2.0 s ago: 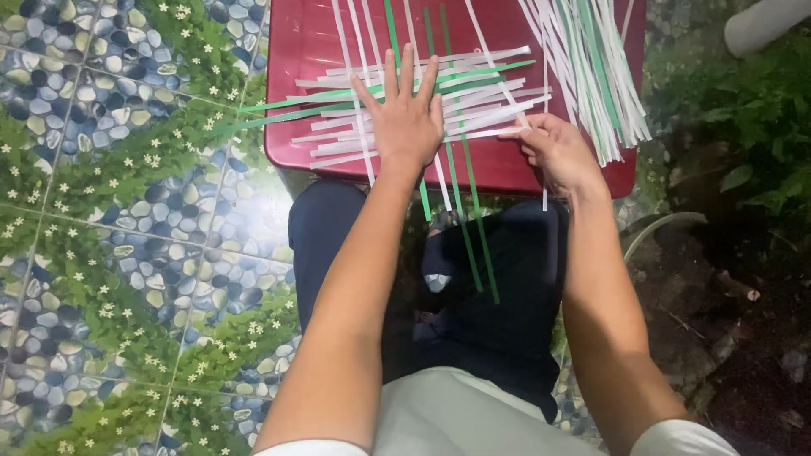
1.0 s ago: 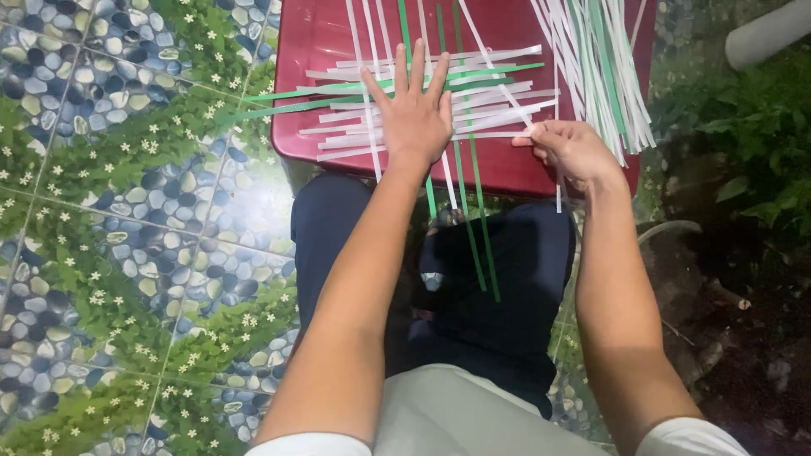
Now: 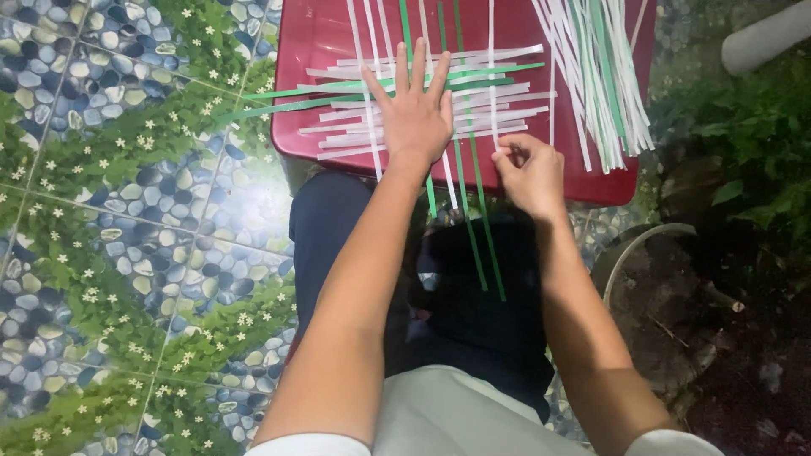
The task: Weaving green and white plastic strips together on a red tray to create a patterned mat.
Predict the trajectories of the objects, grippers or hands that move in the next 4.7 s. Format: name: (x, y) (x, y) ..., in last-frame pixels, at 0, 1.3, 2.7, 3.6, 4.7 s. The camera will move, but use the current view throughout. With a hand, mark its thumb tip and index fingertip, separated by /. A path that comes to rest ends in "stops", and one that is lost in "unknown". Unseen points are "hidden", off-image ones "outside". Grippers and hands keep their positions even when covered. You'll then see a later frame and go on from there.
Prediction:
white plastic strip: hidden hidden (607, 58) (603, 70) (596, 78)
right hand: (496, 153)/(496, 144) (527, 107)/(536, 101) (501, 61)/(491, 60) (502, 83)/(497, 82) (499, 83)/(489, 82)

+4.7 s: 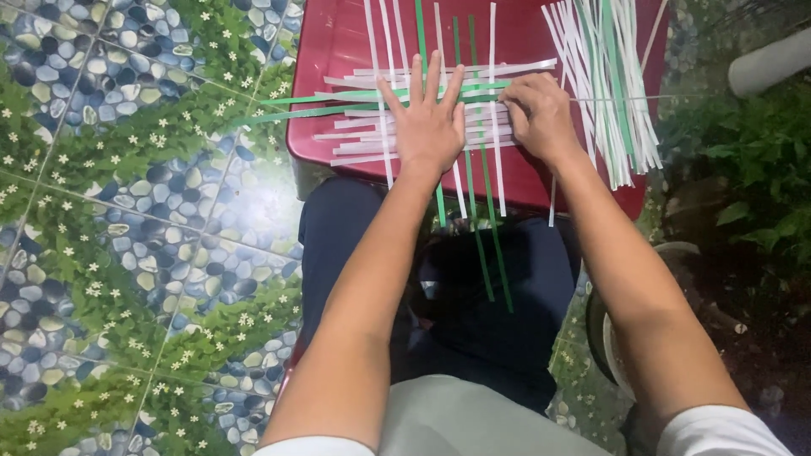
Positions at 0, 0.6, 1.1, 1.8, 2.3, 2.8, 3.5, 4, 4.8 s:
white plastic strip: (608, 99) (614, 99) (615, 96) (598, 95) (591, 92) (582, 90) (597, 76) (596, 79) (593, 66)
right hand: (512, 99)/(503, 97) (510, 99)/(502, 96) (513, 99)/(505, 95) (495, 101)/(483, 99) (497, 95)/(486, 95) (483, 92)/(469, 92) (487, 91)/(474, 90) (480, 82)/(471, 79) (483, 74)/(472, 73)

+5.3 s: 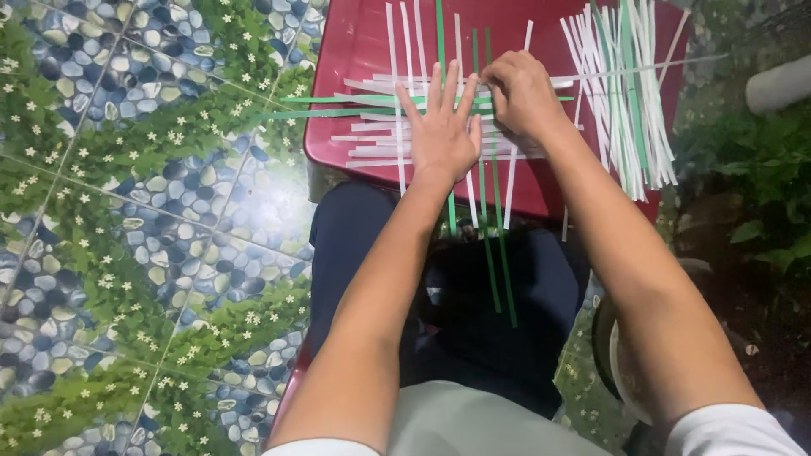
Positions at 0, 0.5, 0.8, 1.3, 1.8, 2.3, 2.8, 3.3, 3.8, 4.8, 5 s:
white plastic strip: (517, 124) (517, 124) (517, 124) (517, 124) (520, 122) (522, 122) (518, 133) (515, 144) (512, 145) (509, 140) (510, 131)
white plastic strip: (611, 72) (605, 67) (613, 73) (625, 86) (642, 100) stops
left hand: (481, 116)/(476, 72) (480, 114)/(466, 73) (480, 115)/(464, 73) (476, 114)/(463, 75) (475, 118)/(472, 76) (475, 116)/(473, 74) (476, 124)/(479, 82) (481, 128)/(482, 86) (523, 120)/(517, 81) (522, 141)/(521, 99) (521, 140)/(517, 100)
right hand: (495, 83)/(485, 81) (496, 77)/(487, 77) (509, 72)/(498, 75) (534, 66)/(524, 67) (524, 133)/(532, 63) (520, 159)/(521, 70) (519, 172)/(512, 82) (517, 175)/(506, 86) (515, 183)/(503, 89) (510, 173)/(519, 53) (535, 130)/(569, 48)

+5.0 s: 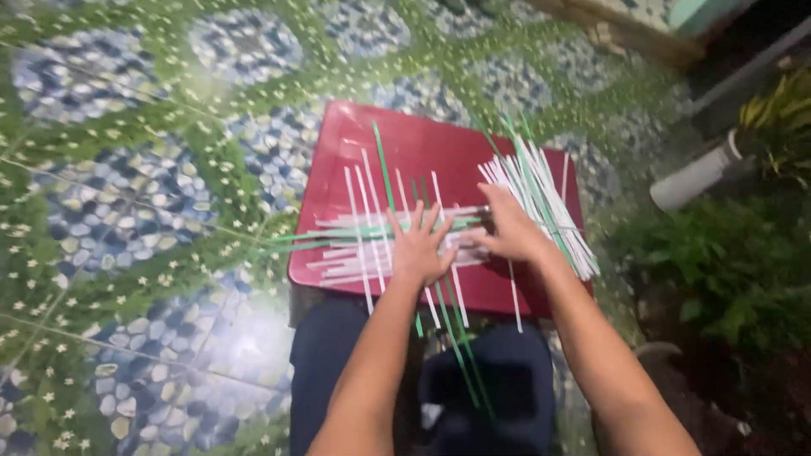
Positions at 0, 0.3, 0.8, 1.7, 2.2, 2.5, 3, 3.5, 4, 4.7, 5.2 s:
white plastic strip: (555, 227) (541, 242) (549, 254) (551, 334) (550, 336) (546, 332) (541, 321) (549, 317) (549, 320) (522, 319) (529, 330)
right hand: (468, 240)/(478, 184) (505, 230)/(519, 217) (530, 242)/(535, 233) (497, 266)/(492, 260) (496, 266)/(492, 261) (496, 261)/(494, 256) (499, 256)/(509, 250) (496, 256)/(499, 250) (491, 264)/(494, 253) (482, 263)/(495, 245) (484, 271)/(493, 263)

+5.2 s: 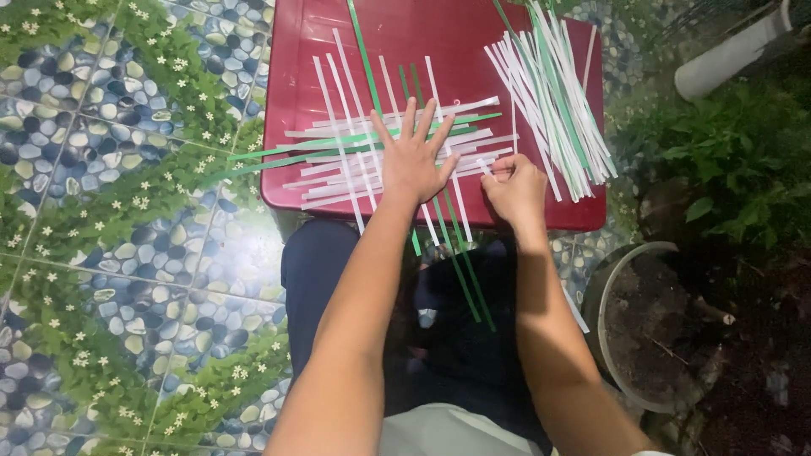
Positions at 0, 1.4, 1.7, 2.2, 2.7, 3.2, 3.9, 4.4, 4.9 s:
white plastic strip: (532, 243) (525, 241) (514, 238) (509, 236) (506, 235) (497, 234) (492, 233) stops
right hand: (486, 181)/(496, 171) (480, 176)/(486, 168) (476, 174)/(490, 167) (472, 171)/(495, 161) (483, 193)/(488, 187) (475, 189)/(476, 185) (472, 189)/(472, 185) (468, 183)/(469, 182) (493, 139)/(509, 132)

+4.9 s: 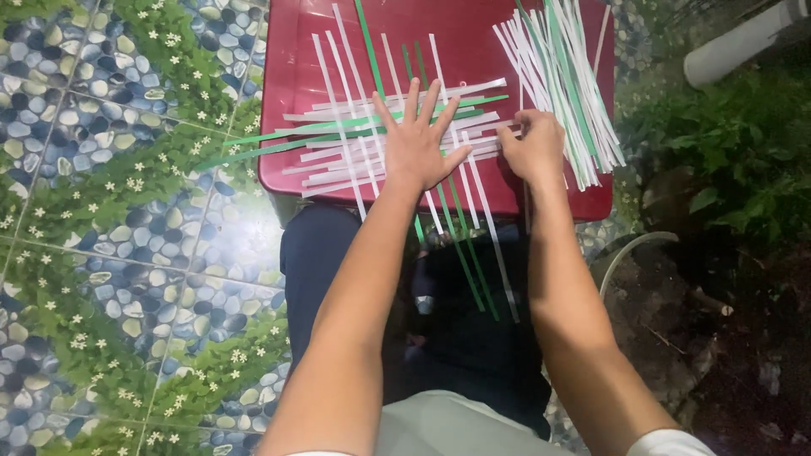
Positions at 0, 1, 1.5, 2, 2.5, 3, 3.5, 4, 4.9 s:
white plastic strip: (490, 224) (490, 224) (492, 220) (536, 234) (543, 240) (542, 247) (551, 236) (526, 211) (550, 220)
left hand: (476, 147)/(461, 94) (474, 147)/(459, 94) (472, 144)/(459, 94) (477, 145)/(461, 94) (516, 145)/(500, 93) (436, 173)/(424, 131) (437, 140)/(422, 95) (429, 147)/(420, 109) (432, 145)/(422, 101)
right hand: (500, 124)/(516, 117) (499, 140)/(513, 123) (485, 190)/(484, 186) (519, 213)/(517, 202) (535, 227)/(537, 219) (533, 235)/(537, 225) (530, 204)/(529, 201) (488, 177)/(488, 171) (518, 177)/(512, 176)

